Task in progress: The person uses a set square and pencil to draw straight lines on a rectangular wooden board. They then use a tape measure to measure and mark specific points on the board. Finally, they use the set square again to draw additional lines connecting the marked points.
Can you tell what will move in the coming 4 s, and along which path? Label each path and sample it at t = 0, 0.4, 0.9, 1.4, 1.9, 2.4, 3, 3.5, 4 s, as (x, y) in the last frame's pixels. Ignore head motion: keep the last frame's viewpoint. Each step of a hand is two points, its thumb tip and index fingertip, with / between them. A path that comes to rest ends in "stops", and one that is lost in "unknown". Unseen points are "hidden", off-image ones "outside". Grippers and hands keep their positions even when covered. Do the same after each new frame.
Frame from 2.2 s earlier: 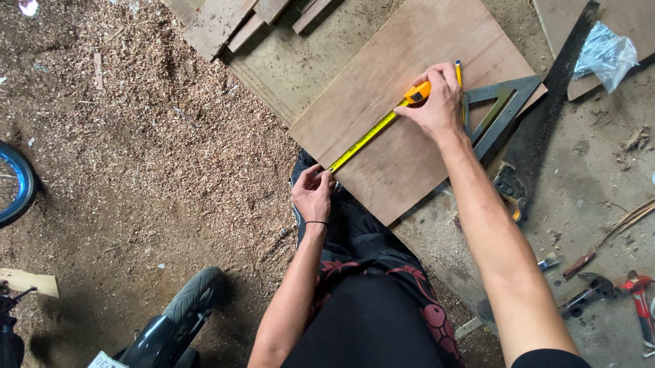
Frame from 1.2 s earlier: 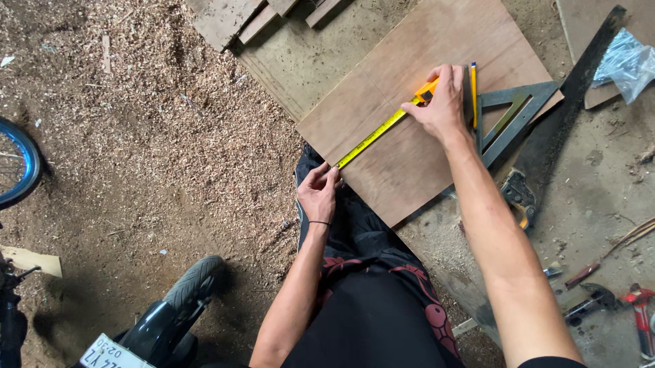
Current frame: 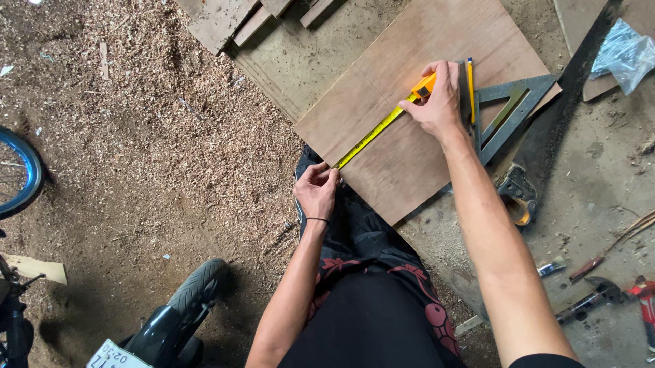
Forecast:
left hand: (334, 169)/(328, 164) (334, 168)/(322, 158) (399, 146)/(392, 115) (388, 130)/(394, 116) (384, 135)/(397, 115) (383, 137)/(396, 116) (386, 136)/(396, 116) stops

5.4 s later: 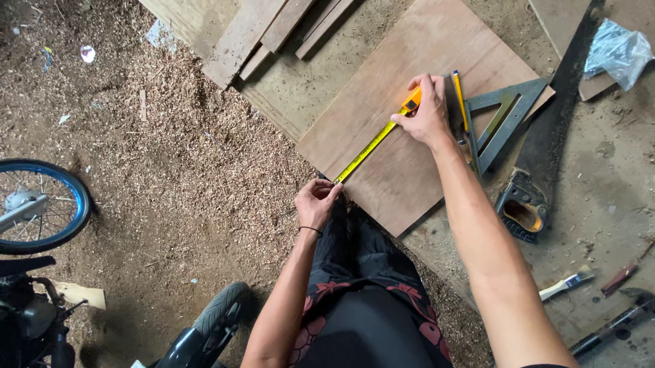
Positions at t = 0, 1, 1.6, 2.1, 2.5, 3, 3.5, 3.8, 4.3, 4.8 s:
orange tape measure with yellow blade: (412, 100) (425, 89) (423, 82) (424, 78) (419, 83) (418, 87) (416, 92) (395, 117) (356, 154) (316, 181)
left hand: (339, 186)/(331, 186) (362, 164)/(362, 161) (382, 129)/(377, 126) (389, 126)/(372, 124) (393, 121)/(376, 118) (390, 121)/(377, 122) (385, 123)/(374, 125) (368, 147)/(358, 151) (327, 175)/(319, 175) (272, 152)/(269, 146)
right hand: (394, 117)/(413, 86) (412, 100)/(422, 76) (409, 93)/(420, 66) (409, 90)/(421, 65) (406, 93)/(417, 71) (405, 95)/(417, 72) (402, 101)/(414, 79) (384, 124)/(393, 105) (343, 159)/(355, 145) (302, 182)/(313, 173)

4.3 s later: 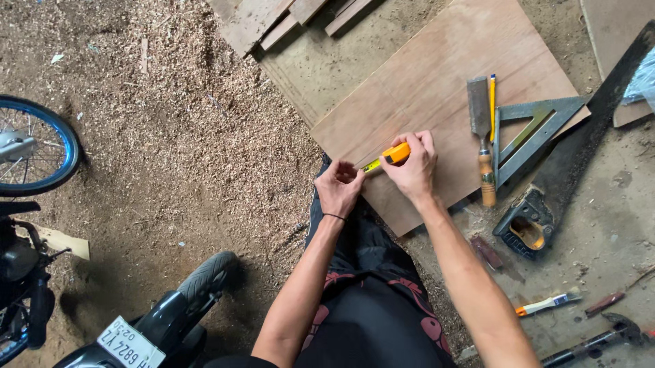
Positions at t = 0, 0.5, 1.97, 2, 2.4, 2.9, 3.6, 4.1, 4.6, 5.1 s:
orange tape measure with yellow blade: (396, 153) (351, 176) (343, 194) (343, 194) (345, 197) (346, 195) (347, 199) (356, 204) (376, 221) (378, 226)
left hand: (361, 170)/(353, 169) (307, 139)/(305, 132) (293, 134)/(293, 129) (293, 134)/(293, 129) (293, 132)/(295, 125) (293, 131)/(294, 127) (317, 168)/(315, 156) (327, 171)/(316, 146) (331, 170)/(322, 148) (330, 179)/(338, 172)
right hand: (382, 157)/(397, 145) (337, 175)/(350, 168) (334, 198)/(335, 176) (334, 198)/(335, 176) (337, 198)/(336, 176) (340, 196)/(336, 176) (341, 199)/(337, 178) (349, 205)/(348, 183) (369, 222)/(377, 212) (370, 226)/(378, 218)

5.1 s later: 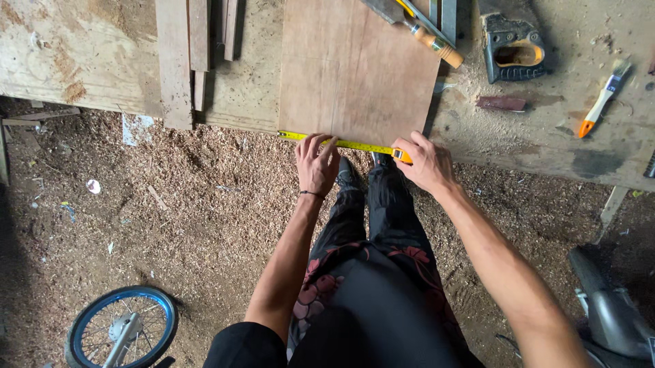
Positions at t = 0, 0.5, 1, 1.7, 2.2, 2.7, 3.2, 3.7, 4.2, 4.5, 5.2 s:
yellow pencil: (405, 7) (405, 7) (405, 7) (405, 7) (405, 7) (405, 7) outside (375, 2) (378, 72) (397, 107) (413, 120)
left hand: (335, 151)/(336, 139) (365, 169)/(375, 145) (374, 175)/(381, 148) (397, 170)/(383, 141) (415, 159)/(381, 140) (415, 153)/(380, 143) (419, 154)/(385, 151) (425, 153)/(389, 156) (423, 157)/(388, 142) (424, 159)/(387, 140) (424, 161)/(387, 137)
right hand: (397, 162)/(397, 149) (397, 161)/(398, 148) (397, 161)/(400, 148) (408, 162)/(405, 137) (412, 155)/(407, 135) (390, 57)/(393, 56) (375, 6)/outside outside (360, 74)/(360, 72) (385, 101)/(383, 121) (386, 136)/(395, 127)

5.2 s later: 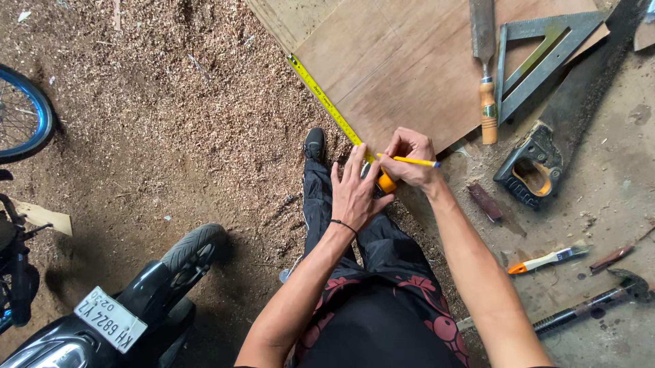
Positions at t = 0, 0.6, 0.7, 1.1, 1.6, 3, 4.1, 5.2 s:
orange tape measure with yellow blade: (387, 183) (387, 182) (387, 182) (387, 182) (387, 182) (386, 182) (364, 173) (347, 175)
yellow pencil: (409, 160) (406, 156) (405, 156) (405, 156) (405, 156) (404, 155) (413, 142) (394, 152)
left hand: (391, 199)/(378, 157) (393, 199)/(380, 158) (393, 199)/(379, 158) (393, 199)/(379, 159) (393, 199)/(380, 157) (392, 198)/(379, 156) (371, 192)/(359, 159) (335, 194)/(359, 162)
right hand: (379, 156)/(392, 155) (378, 152)/(391, 154) (379, 152)/(391, 154) (378, 151)/(390, 154) (378, 151)/(390, 154) (377, 150)/(390, 153) (403, 123)/(403, 146) (368, 145)/(368, 147)

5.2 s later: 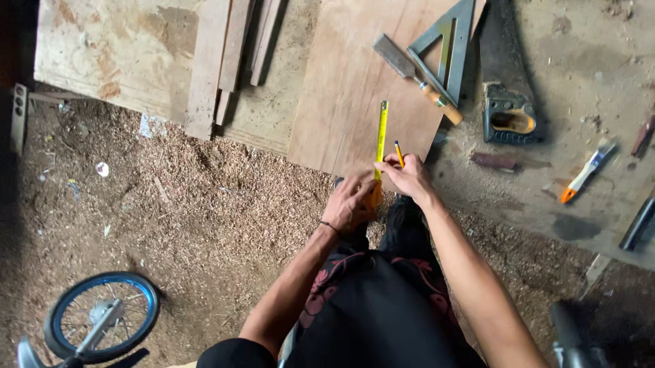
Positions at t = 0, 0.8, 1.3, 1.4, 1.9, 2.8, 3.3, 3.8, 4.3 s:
orange tape measure with yellow blade: (374, 196) (360, 169) (320, 139) (297, 124) (282, 108) (280, 123) stops
yellow pencil: (400, 157) (397, 155) (421, 134) (451, 119) (485, 98) (526, 91) (427, 151) (438, 151) (444, 153)
grey metal triangular set square: (446, 49) (446, 49) (446, 49) (446, 49) (456, 42) (470, 29) (358, 153) (364, 160) (368, 154)
left hand: (373, 217)/(376, 180) (374, 171)/(359, 154) (332, 139)/(322, 125) (308, 125)/(298, 112) (285, 113)/(280, 96) (357, 155)/(356, 147) (333, 156)/(333, 149) (343, 169)/(333, 157) (351, 163)/(328, 136)
right hand: (377, 164)/(379, 166) (373, 156)/(375, 157) (398, 135)/(400, 142) (429, 117)/(429, 122) (466, 95)/(468, 98) (496, 87)/(493, 88) (408, 156)/(404, 158) (408, 155)/(415, 146) (412, 150)/(425, 141)

